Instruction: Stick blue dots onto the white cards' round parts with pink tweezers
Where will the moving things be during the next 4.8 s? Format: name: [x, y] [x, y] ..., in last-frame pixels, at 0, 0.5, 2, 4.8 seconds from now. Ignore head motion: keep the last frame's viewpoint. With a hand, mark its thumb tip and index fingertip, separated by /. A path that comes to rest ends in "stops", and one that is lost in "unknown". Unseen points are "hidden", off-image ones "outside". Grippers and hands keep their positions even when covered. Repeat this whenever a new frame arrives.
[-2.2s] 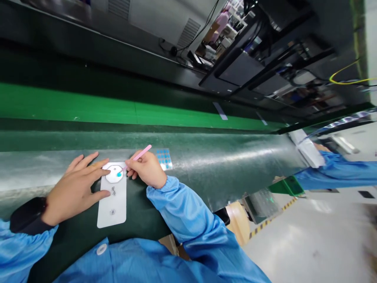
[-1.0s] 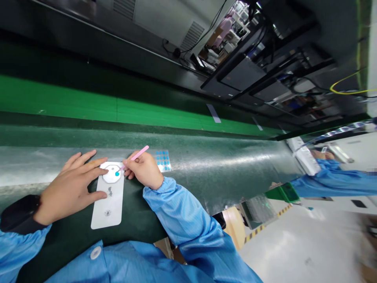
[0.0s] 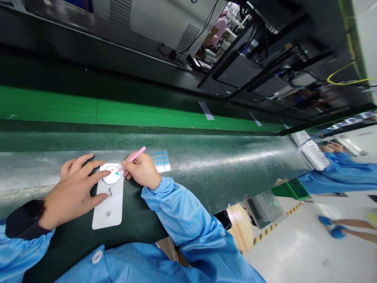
pink tweezers: [134, 158] [132, 158] [128, 150] [161, 141]
left hand: [103, 190]/[109, 175] [102, 192]/[113, 178] [94, 191]/[104, 175] [81, 167]/[78, 153]
right hand: [118, 164]/[122, 166] [116, 163]/[121, 165] [112, 155]/[117, 159] [145, 145]/[156, 146]

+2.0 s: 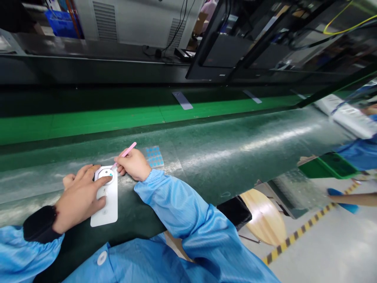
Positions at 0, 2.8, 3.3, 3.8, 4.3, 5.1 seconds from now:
pink tweezers: [125, 153] [154, 139] [161, 145] [160, 147] [156, 148] [139, 156]
white card with round part: hidden [88, 200] [123, 197] stops
blue dot sticker: hidden hidden hidden [153, 163] [147, 168] [131, 178]
left hand: [100, 195]/[108, 180] [82, 174]/[81, 163] [120, 187]/[119, 177] [121, 186]/[120, 177] [121, 194]/[120, 179] [123, 194]/[126, 177]
right hand: [110, 160]/[115, 163] [139, 146]/[150, 145] [147, 153]/[155, 152] [146, 155]/[155, 153] [142, 155]/[153, 155] [124, 165]/[132, 166]

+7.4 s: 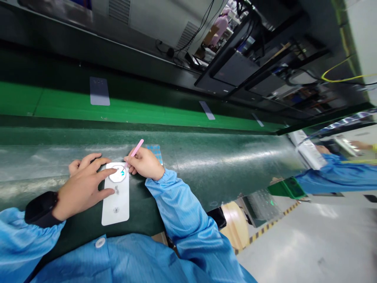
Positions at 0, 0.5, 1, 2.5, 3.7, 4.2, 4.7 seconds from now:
pink tweezers: [134, 153] [133, 153] [132, 153] [132, 150] [136, 150] [135, 151] [159, 137]
left hand: [110, 187]/[116, 173] [110, 187]/[119, 179] [109, 187]/[120, 177] [105, 183]/[113, 178] [72, 69]/[66, 72] unknown
right hand: [120, 159]/[125, 161] [119, 159]/[124, 161] [118, 159]/[123, 161] [110, 152]/[123, 156] [127, 149]/[130, 153] [126, 148]/[129, 154] [143, 132]/[149, 140]

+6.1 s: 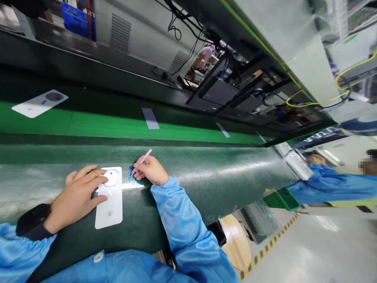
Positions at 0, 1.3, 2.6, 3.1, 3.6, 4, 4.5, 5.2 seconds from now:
pink tweezers: [141, 161] [134, 163] stops
blue dot sticker: [131, 175] [119, 181] stops
left hand: [103, 194]/[106, 183] [106, 203]/[113, 185] [105, 203]/[112, 186] [103, 201]/[112, 185] [103, 202]/[115, 188] [102, 202]/[116, 185] [101, 201]/[112, 184] [98, 198]/[110, 183]
right hand: [126, 166]/[135, 166] [118, 166]/[125, 170] [117, 167]/[124, 171] [119, 168]/[124, 171] [115, 167]/[123, 170] [117, 168]/[122, 170] [118, 160]/[128, 164] [116, 161]/[126, 164]

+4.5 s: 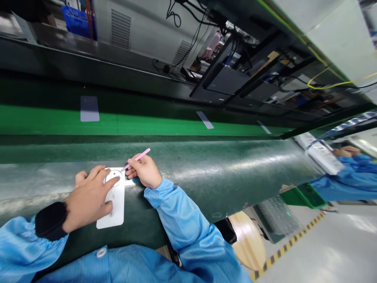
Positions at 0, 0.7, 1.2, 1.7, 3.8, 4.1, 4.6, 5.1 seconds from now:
pink tweezers: [136, 160] [135, 159] [135, 160] [134, 159] [140, 156] [145, 153] [143, 153] [142, 159]
white card with round part: hidden hidden hidden hidden [85, 163] [103, 192] [108, 193] [110, 197]
left hand: [105, 198]/[116, 181] [102, 195]/[114, 180] [102, 193]/[112, 182] [103, 192]/[113, 182] [75, 159]/[81, 159] [96, 179]/[98, 178] [109, 187]/[107, 180] [111, 192]/[113, 178]
right hand: [119, 158]/[130, 161] [118, 158]/[128, 162] [118, 158]/[127, 163] [117, 158]/[127, 162] [128, 148]/[134, 158] [129, 152]/[139, 155] [130, 158]/[136, 158] [126, 160]/[136, 163]

